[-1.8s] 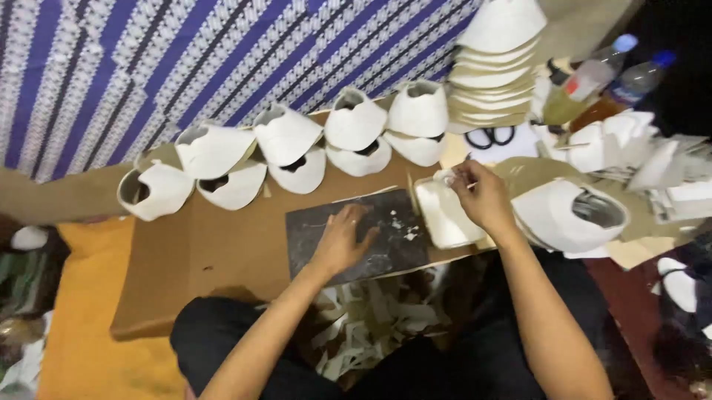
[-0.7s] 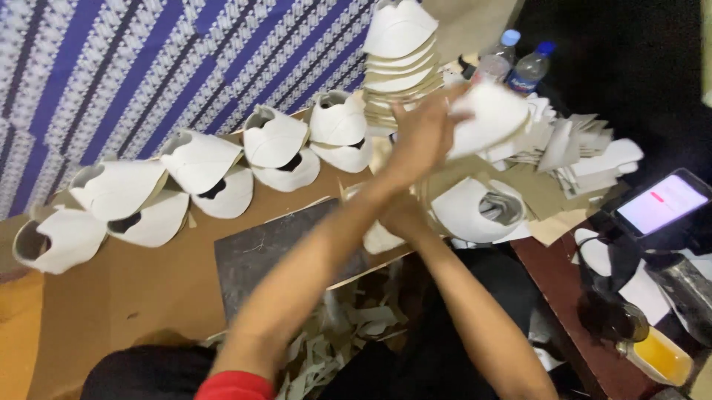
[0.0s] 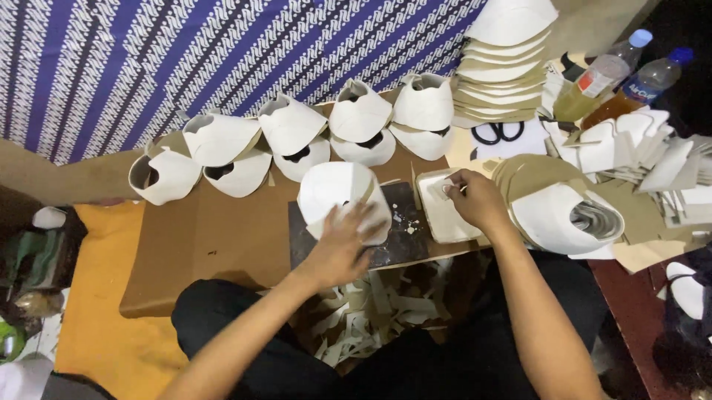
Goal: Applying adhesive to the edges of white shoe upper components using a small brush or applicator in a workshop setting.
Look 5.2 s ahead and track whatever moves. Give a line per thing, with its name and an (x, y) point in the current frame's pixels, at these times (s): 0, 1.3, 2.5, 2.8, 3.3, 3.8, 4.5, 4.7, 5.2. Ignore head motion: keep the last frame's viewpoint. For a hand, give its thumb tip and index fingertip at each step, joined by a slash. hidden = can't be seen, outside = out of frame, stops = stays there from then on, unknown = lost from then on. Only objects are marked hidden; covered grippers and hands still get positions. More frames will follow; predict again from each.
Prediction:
white shoe upper with tan lining: (343, 200) (349, 223) (359, 217) (359, 218) (355, 213) (361, 216) (360, 219) (361, 221) (355, 219)
small glue applicator sponge: (447, 187) (380, 226) (386, 221) (384, 235) (444, 183) (445, 192) (457, 229) (406, 213) (370, 207)
left hand: (371, 250)/(383, 225) (345, 234)/(350, 229) (352, 221)/(340, 191) (361, 222)/(371, 212) (376, 232)/(372, 207) (376, 258)/(365, 210) (367, 248)/(349, 205) (367, 250)/(343, 203) (365, 251)/(342, 201)
right hand: (452, 192)/(452, 184) (384, 224)/(384, 220) (384, 219)/(390, 215) (383, 233)/(384, 232) (445, 191)/(445, 182) (445, 196)/(447, 191) (463, 235)/(466, 229) (411, 217)/(414, 207) (370, 211)/(374, 210)

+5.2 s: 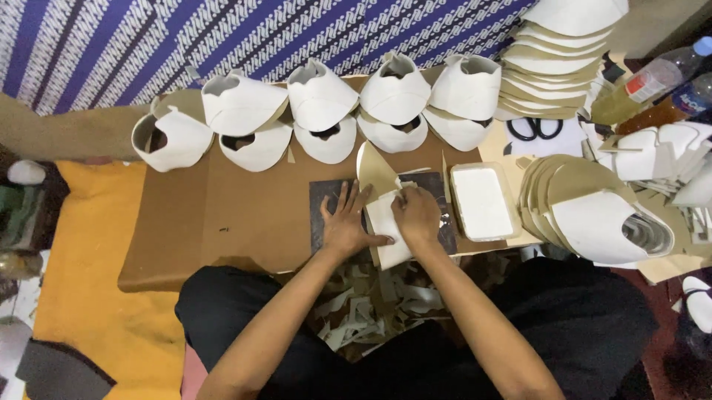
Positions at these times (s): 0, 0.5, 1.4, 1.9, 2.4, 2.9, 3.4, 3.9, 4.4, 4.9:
small glue applicator sponge: (399, 196) (402, 192) (413, 219) (413, 227) (393, 204) (372, 207) (394, 206) (405, 230) (421, 247) (427, 246)
right hand: (399, 200)/(402, 198) (404, 197)/(408, 195) (419, 217)/(412, 218) (416, 228)/(411, 227) (399, 206)/(389, 205) (375, 204)/(371, 207) (397, 202)/(394, 205) (410, 230)/(403, 229) (421, 246)/(420, 240) (427, 249)/(429, 246)

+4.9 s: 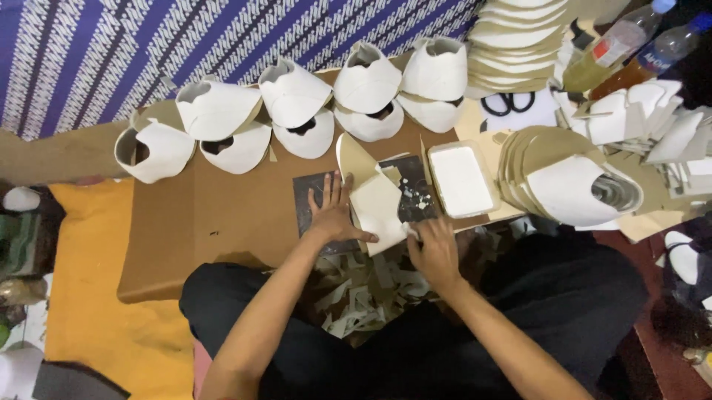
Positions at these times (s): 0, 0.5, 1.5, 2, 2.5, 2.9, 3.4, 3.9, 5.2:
small glue applicator sponge: (409, 230) (406, 232) (406, 219) (386, 192) (373, 219) (371, 220) (398, 238) (408, 231) (375, 210)
right hand: (410, 233)/(411, 230) (407, 237)/(409, 234) (407, 219)/(407, 217) (389, 193)/(389, 194) (381, 214)/(370, 218) (376, 215)/(370, 221) (407, 234)/(397, 238) (412, 235)/(412, 230) (377, 212)/(375, 210)

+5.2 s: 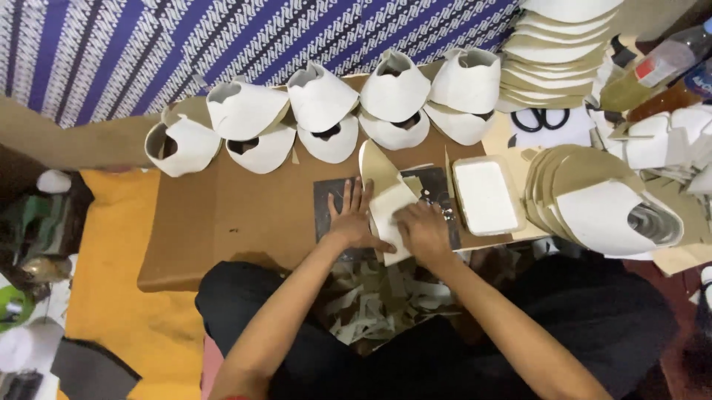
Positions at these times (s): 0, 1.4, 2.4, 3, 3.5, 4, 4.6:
small glue applicator sponge: (397, 219) (397, 188) (422, 251) (428, 251) (439, 238) (416, 185) (419, 192)
left hand: (395, 248)/(369, 183) (396, 249)/(365, 184) (400, 246)/(366, 183) (396, 246)/(365, 182) (396, 250)/(365, 184) (398, 250)/(366, 184) (402, 244)/(354, 202)
right hand: (399, 221)/(397, 219) (400, 193)/(403, 190) (426, 247)/(422, 251) (429, 253)/(431, 246) (441, 244)/(447, 241) (420, 198)/(426, 194) (427, 198)/(432, 194)

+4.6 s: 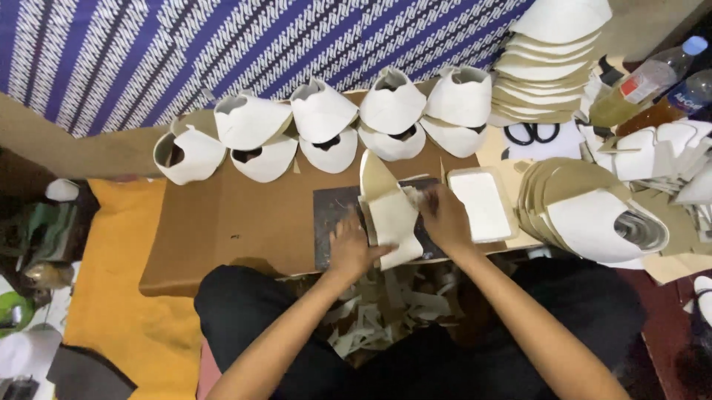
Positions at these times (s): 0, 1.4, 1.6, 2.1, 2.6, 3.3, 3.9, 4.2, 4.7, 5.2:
white shoe upper with tan lining: (390, 211) (368, 211) (367, 212) (366, 210) (354, 211) (352, 209) (354, 212) (352, 207) (365, 203) (372, 211)
small glue applicator sponge: (413, 197) (406, 243) (471, 223) (480, 194) (480, 195) (464, 221) (401, 203) (396, 227) (401, 206) (413, 195)
left hand: (397, 247)/(351, 207) (398, 217)/(380, 191) (398, 216)/(381, 190) (394, 225)/(382, 193) (374, 228)/(357, 201) (383, 220)/(372, 195) (386, 215)/(369, 196) (384, 205)/(365, 191) (371, 213)/(365, 188) (382, 223)/(380, 195)
right hand: (420, 202)/(426, 198) (411, 247)/(414, 237) (474, 216)/(475, 205) (484, 202)/(485, 199) (483, 206)/(488, 200) (471, 226)/(468, 214) (405, 199)/(402, 197) (396, 226)/(397, 227) (407, 211)/(408, 200) (420, 197)/(421, 192)

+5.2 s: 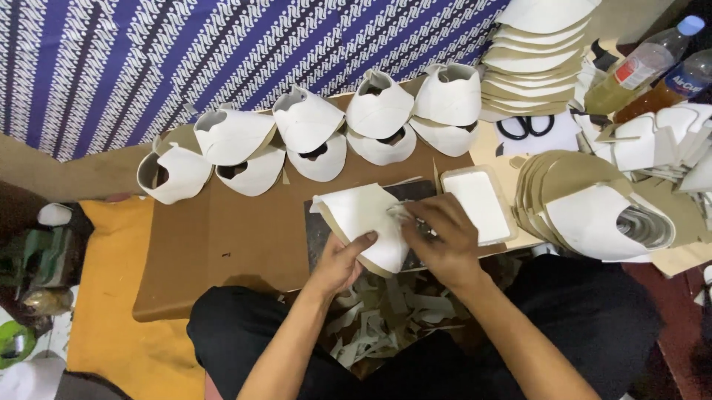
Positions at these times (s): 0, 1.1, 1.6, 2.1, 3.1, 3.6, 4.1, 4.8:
white shoe upper with tan lining: (362, 224) (372, 238) (380, 235) (374, 235) stops
small glue applicator sponge: (398, 211) (399, 212) (429, 198) (481, 201) (382, 210) (375, 227) (383, 190) (390, 217)
left hand: (372, 237)/(370, 207) (372, 220)/(350, 196) (372, 216)/(383, 195) (386, 229)/(382, 208) (381, 258)/(362, 203) stops
right hand: (406, 212)/(405, 209) (405, 214)/(402, 206) (441, 202)/(440, 192) (485, 205)/(486, 201) (380, 214)/(381, 205) (380, 230)/(375, 230) (385, 187)/(384, 182) (394, 216)/(394, 213)

